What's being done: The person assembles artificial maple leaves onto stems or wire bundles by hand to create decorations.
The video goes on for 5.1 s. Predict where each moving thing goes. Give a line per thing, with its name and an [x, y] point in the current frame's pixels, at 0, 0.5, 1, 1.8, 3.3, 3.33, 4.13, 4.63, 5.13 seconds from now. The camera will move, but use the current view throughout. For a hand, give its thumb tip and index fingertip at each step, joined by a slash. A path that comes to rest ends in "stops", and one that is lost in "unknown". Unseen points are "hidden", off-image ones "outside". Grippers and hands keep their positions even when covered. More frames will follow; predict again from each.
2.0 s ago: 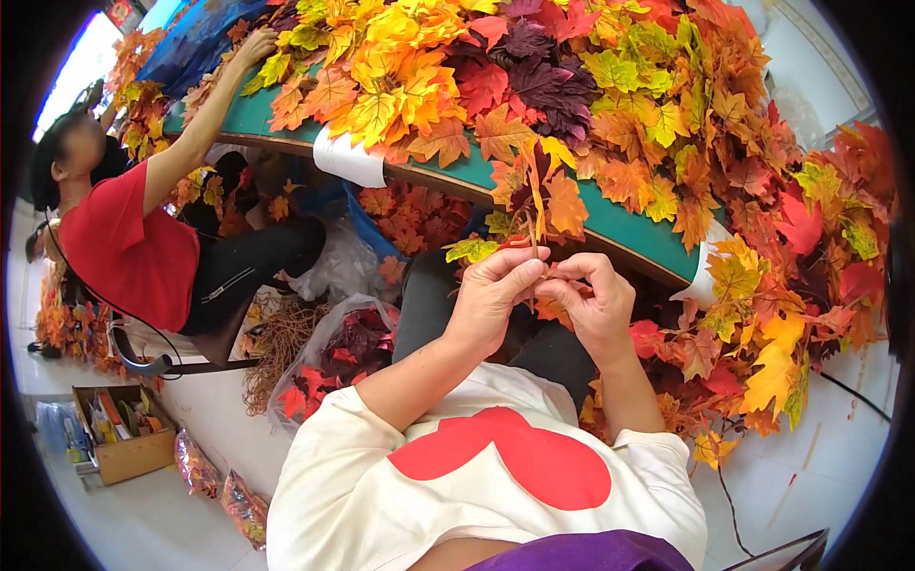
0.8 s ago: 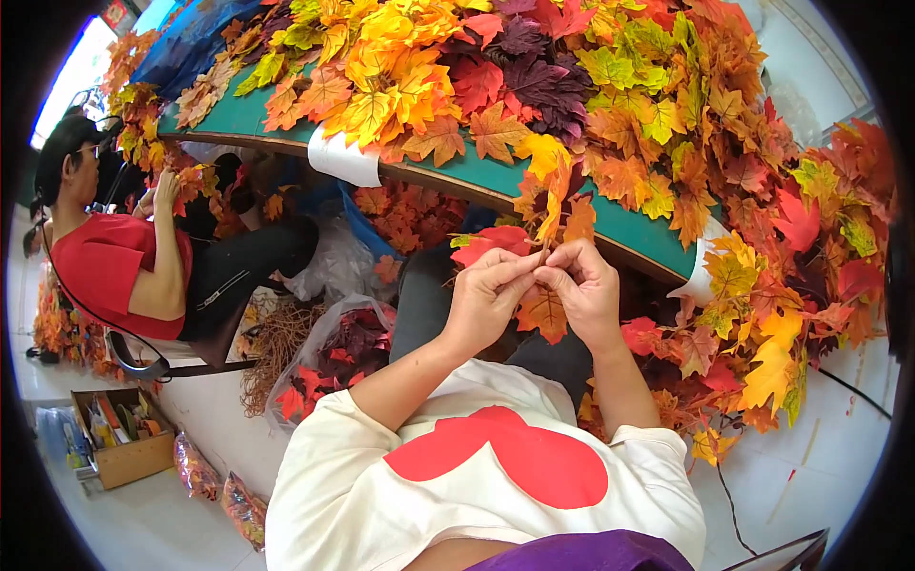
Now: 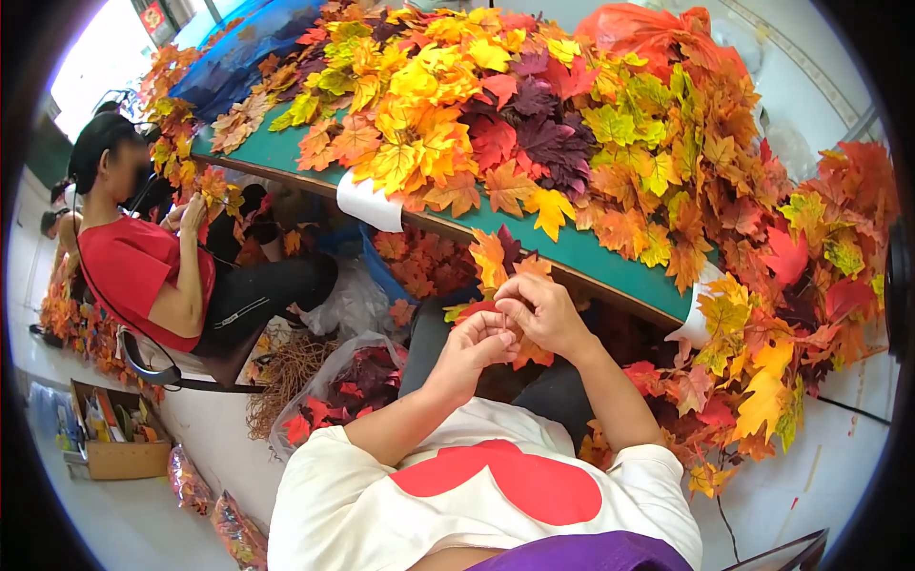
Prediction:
artificial maple leaf branch: [500, 293] [503, 286] [512, 277] [502, 282] [527, 275] [527, 275] [530, 276] [534, 276] [535, 286]
yellow maple leaf: hidden hidden hidden [469, 53] [552, 342] [552, 343] [551, 341] [548, 345] [567, 331]
left hand: [508, 331]/[511, 323] [502, 297]/[507, 289] [515, 294]/[513, 276] [506, 304]/[510, 288] [522, 283]/[522, 276] [522, 283]/[522, 277] [524, 287]/[526, 280] [528, 290]/[530, 287] [526, 297]/[530, 288]
right hand: [505, 304]/[507, 298] [518, 231]/[521, 229] [473, 85]/[472, 81] [469, 51]/[474, 50] [543, 306]/[558, 300] [542, 306]/[558, 300] [545, 300]/[557, 292] [547, 299]/[546, 293] [555, 285]/[544, 291]

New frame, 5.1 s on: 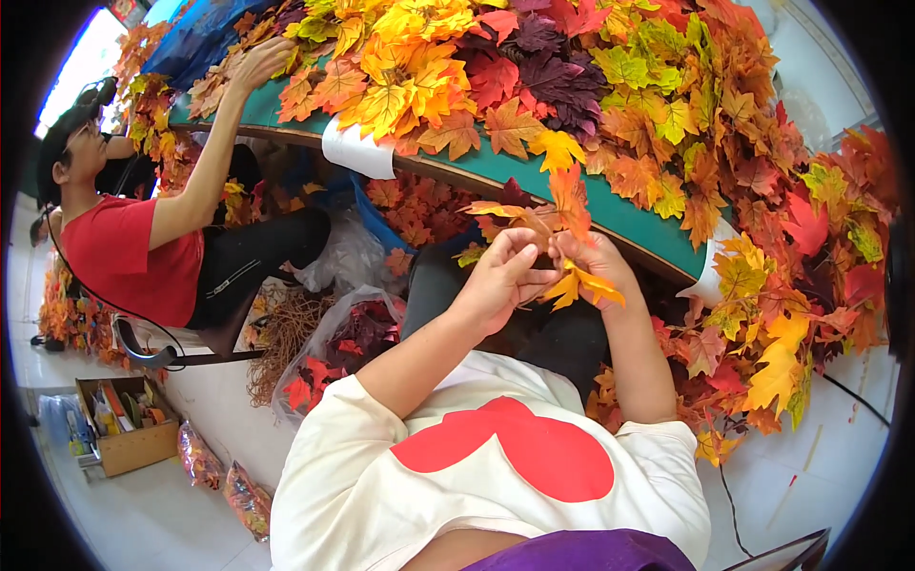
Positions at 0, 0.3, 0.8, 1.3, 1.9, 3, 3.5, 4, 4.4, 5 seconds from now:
artificial maple leaf branch: [543, 236] [549, 240] [550, 245] [522, 242] [534, 207] [535, 216] [536, 219] [534, 219] [520, 216] [515, 214]
yellow maple leaf: [579, 285] [588, 280] [585, 281] [561, 294] [575, 211] [575, 230] [575, 233] [573, 235] [558, 224] [566, 199]
orange maple leaf: hidden hidden hidden hidden hidden hidden [705, 179] [713, 174] [709, 163] [566, 295]
left hand: [535, 247]/[538, 237] [538, 277]/[553, 274] [538, 283]/[554, 286] [540, 262]/[550, 263] [536, 225]/[543, 223] [542, 240]/[549, 238] [547, 240]/[553, 239] [543, 240]/[553, 241] [537, 234]/[544, 229] [540, 227]/[543, 224]
right hand: [566, 234]/[553, 240] [572, 235]/[561, 242] [568, 231]/[555, 238] [536, 251]/[530, 257] [691, 195]/[698, 195] [697, 201]/[693, 201] [725, 159]/[725, 155] [707, 136]/[710, 139] [726, 120]/[724, 126] [558, 256]/[571, 242]

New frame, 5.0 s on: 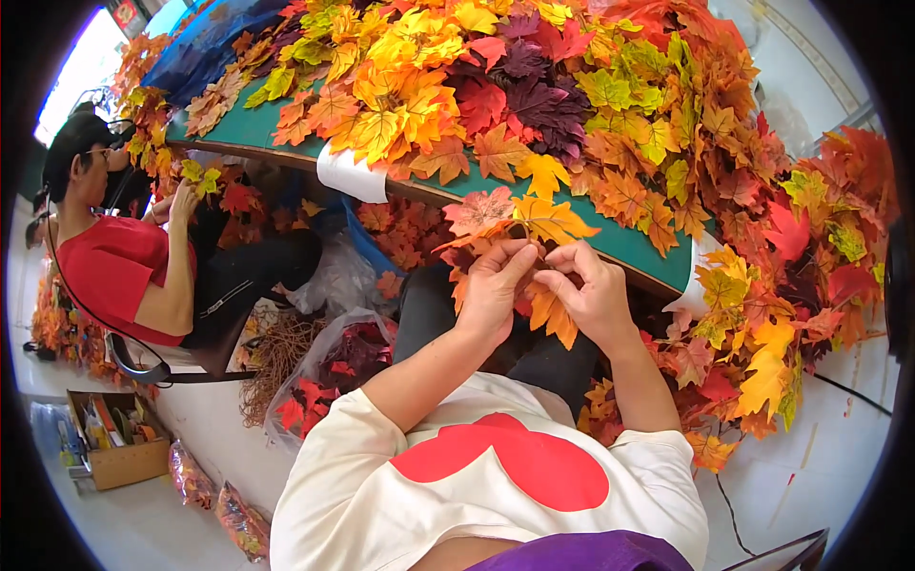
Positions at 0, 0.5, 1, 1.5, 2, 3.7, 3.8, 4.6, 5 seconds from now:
artificial maple leaf branch: [503, 236] [502, 236] [505, 237] [512, 240] [516, 252] [519, 229] [519, 225] [532, 230] [530, 230]
yellow maple leaf: [552, 220] [550, 228] [553, 228] [564, 240] [566, 246] hidden hidden hidden hidden
orange maple leaf: [553, 311] [554, 313] [555, 314] [562, 320] [550, 318] [508, 247] [511, 245] [524, 251] [522, 247]
left hand: [527, 247]/[530, 245] [528, 251]/[532, 247] [531, 253]/[534, 251] [542, 267]/[545, 268] [535, 280]/[537, 263] [508, 283]/[508, 276] stops
right hand: [544, 274]/[557, 261] [549, 275]/[556, 267] [550, 277]/[558, 269] [554, 279]/[558, 277] [553, 275]/[555, 275] [625, 208]/[613, 206] [638, 204]/[627, 203] [730, 210]/[736, 202] [739, 206]/[741, 203]

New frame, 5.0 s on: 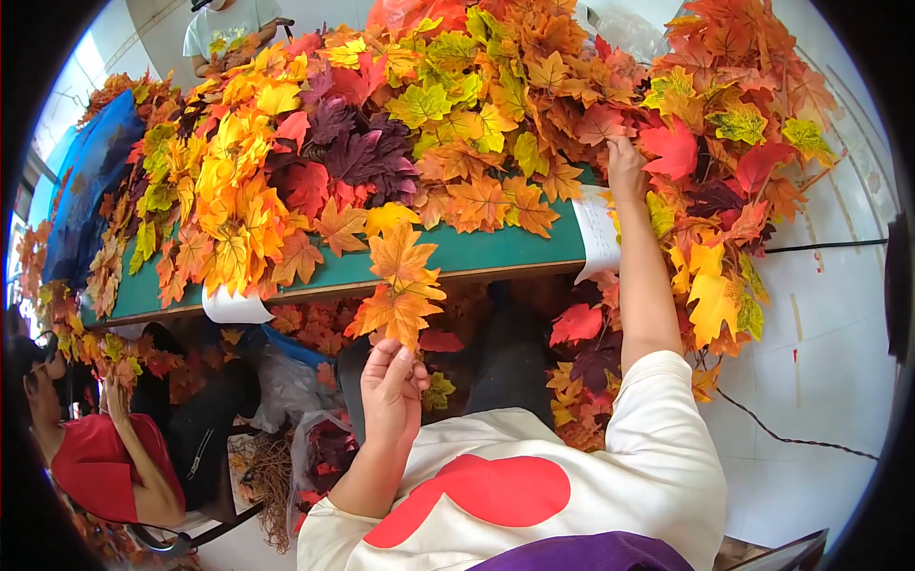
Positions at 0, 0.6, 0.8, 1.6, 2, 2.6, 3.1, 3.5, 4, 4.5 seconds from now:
artificial maple leaf branch: [397, 293] [390, 297] [382, 291] [360, 307] [363, 308] [360, 312] [367, 318] [361, 317] [365, 317] [357, 313]
orange maple leaf: [397, 313] [394, 313] [391, 299] [375, 304] [375, 306] [373, 324] [386, 339] [379, 340] [384, 341] [376, 337]
red-orange maple leaf: [600, 126] [572, 103] [526, 137] [434, 380] [433, 379] [438, 383] [437, 385] [426, 380] [431, 377] [432, 377]
left hand: [404, 351]/[398, 343] [398, 349]/[394, 339] [394, 340]/[390, 328] [386, 337]/[386, 328] [388, 338]/[388, 331] [393, 353]/[391, 350] [406, 364]/[409, 355] [399, 366]/[401, 355] [404, 367]/[405, 351] [395, 360]/[394, 350]
right hand: [609, 142]/[611, 138] [593, 101]/[603, 107] [528, 152]/[542, 157] [421, 348]/[425, 339] [422, 349]/[424, 340] [421, 354]/[423, 341] [429, 366]/[427, 354] [422, 364]/[420, 355] stops

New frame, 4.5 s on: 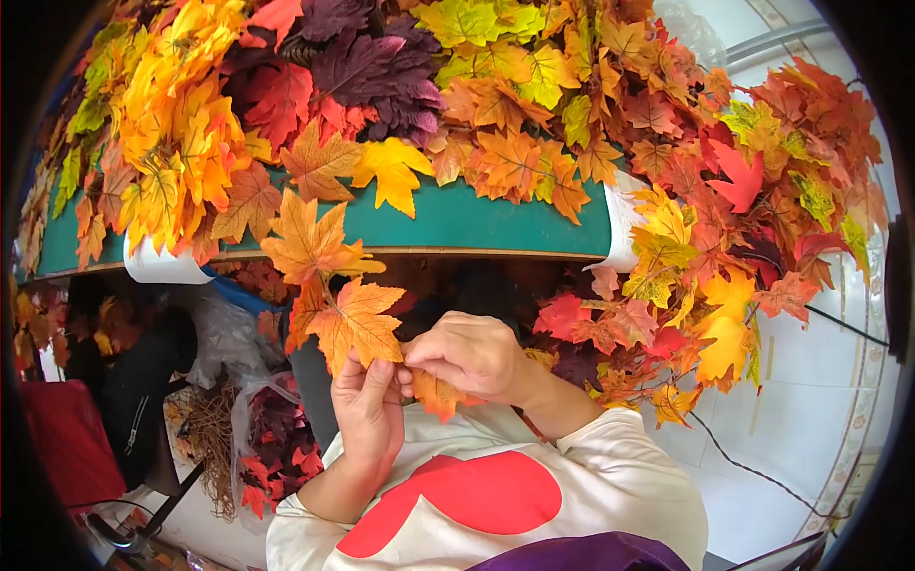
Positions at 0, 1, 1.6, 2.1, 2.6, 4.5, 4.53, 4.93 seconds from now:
artificial maple leaf branch: [332, 288] [287, 295] [309, 293] [321, 296] [324, 288] [379, 288] [378, 285] [344, 302]
orange maple leaf: [356, 323] [316, 306] [337, 309] [347, 311] [346, 294] [396, 297] [394, 298] [347, 305]
red maple leaf: hidden outside outside outside outside [413, 411] [413, 412] [437, 423]
left hand: [382, 358]/[380, 342] [338, 339]/[337, 335] [352, 341]/[352, 343] [361, 343]/[361, 342] [354, 330]/[355, 326] [403, 347]/[407, 335] [402, 348]/[405, 335] [410, 395]/[395, 375]
right hand: [421, 361]/[420, 354] [457, 103]/[454, 79] [305, 50]/[302, 37] [323, 27]/[321, 15] outside [419, 341]/[417, 337] [416, 342]/[413, 339] [403, 350]/[403, 331]

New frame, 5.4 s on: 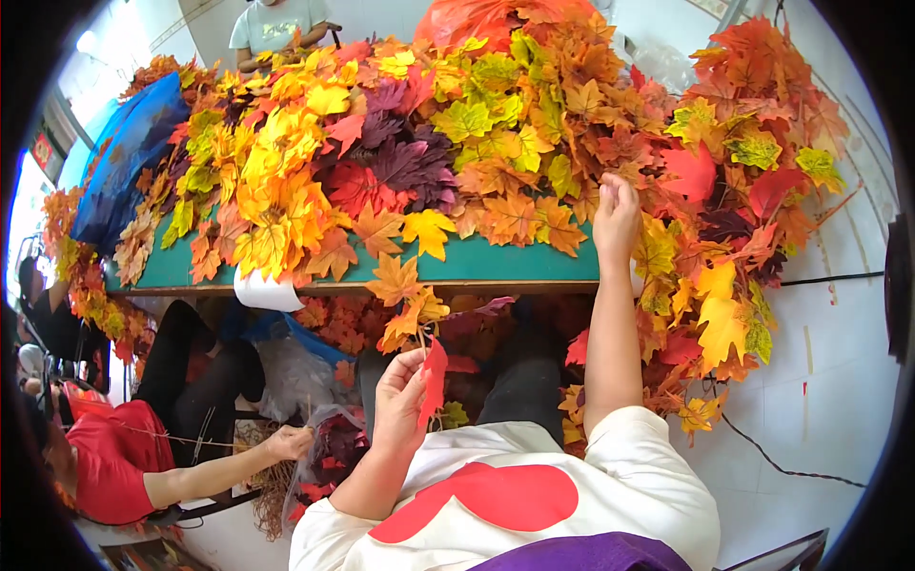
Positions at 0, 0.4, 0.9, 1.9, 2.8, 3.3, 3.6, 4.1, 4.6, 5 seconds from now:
orange maple leaf: [419, 311] [417, 315] [417, 307] [402, 303] [398, 308] [393, 308] [393, 308] [400, 307] stops
red maple leaf: [432, 383] [431, 380] [428, 363] [450, 366] [451, 363] [449, 339] [449, 336] [447, 331] [459, 328] [458, 331]
salmon pink maple leaf: hidden [629, 172] [645, 168] [499, 354] [500, 369] [503, 374] [503, 373] [498, 385] [494, 389] [503, 363]
left hand: [424, 369]/[425, 354] [428, 369]/[427, 354] [418, 347]/[427, 336] [425, 332]/[432, 328] [429, 337]/[435, 333] [425, 338]/[431, 333] [428, 340]/[433, 334] [435, 345]/[440, 340] stops
right hand: [604, 186]/[607, 180] [637, 152]/[635, 157] [630, 162]/[629, 155] [454, 344]/[452, 336] [452, 348]/[454, 340] [457, 348]/[458, 340] [455, 347]/[458, 339] [458, 350]/[459, 345] [460, 358]/[464, 346] [457, 360]/[457, 350]

